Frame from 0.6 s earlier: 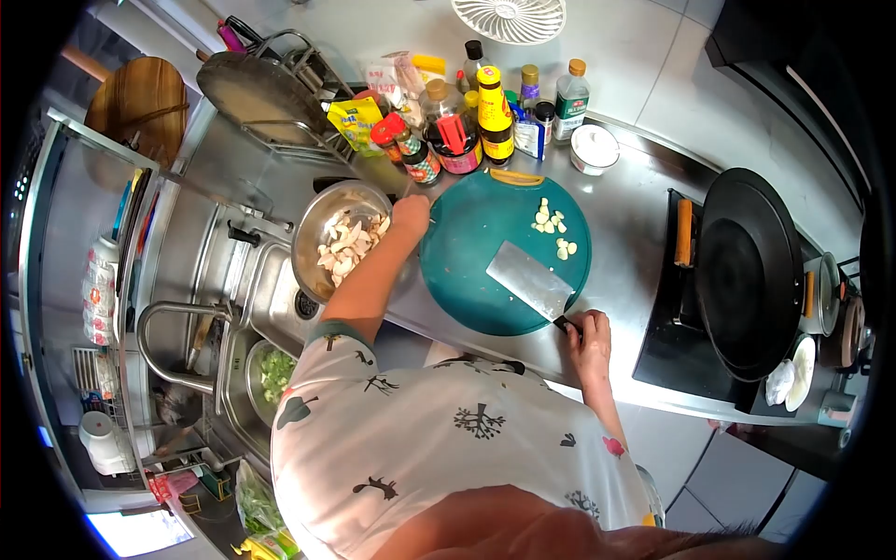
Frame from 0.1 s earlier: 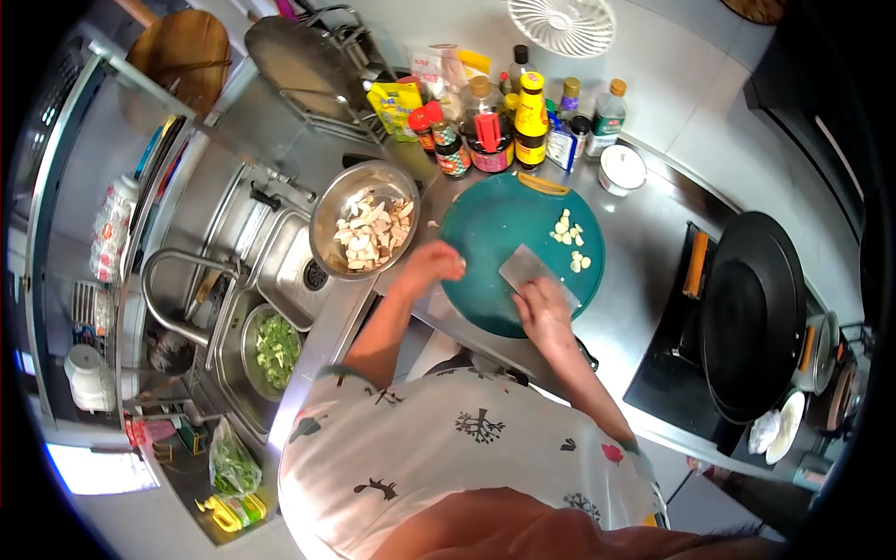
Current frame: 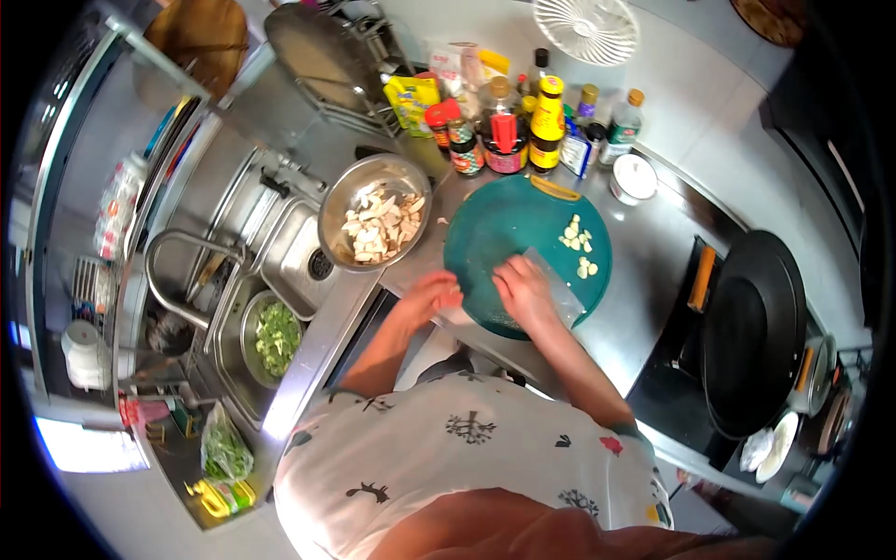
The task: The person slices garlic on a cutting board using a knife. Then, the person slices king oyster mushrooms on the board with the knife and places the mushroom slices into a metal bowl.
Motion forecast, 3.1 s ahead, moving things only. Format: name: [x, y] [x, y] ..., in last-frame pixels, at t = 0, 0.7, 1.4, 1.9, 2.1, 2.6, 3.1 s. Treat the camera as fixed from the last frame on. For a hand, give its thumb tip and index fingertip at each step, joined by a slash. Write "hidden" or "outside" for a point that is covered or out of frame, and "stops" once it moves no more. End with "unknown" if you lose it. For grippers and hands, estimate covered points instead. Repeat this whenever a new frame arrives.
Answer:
left hand: [450, 285]/[454, 280] [223, 358]/[228, 353] [229, 292]/[231, 282] [295, 291]/[295, 286] [290, 291]/[291, 285] [290, 285]/[295, 286] [283, 285]/[285, 285]
right hand: [500, 281]/[501, 274] [463, 203]/[465, 200] [242, 247]/[243, 243] [271, 282]/[271, 280] [276, 299]/[279, 294] [252, 253]/[256, 249] [275, 274]/[276, 263]

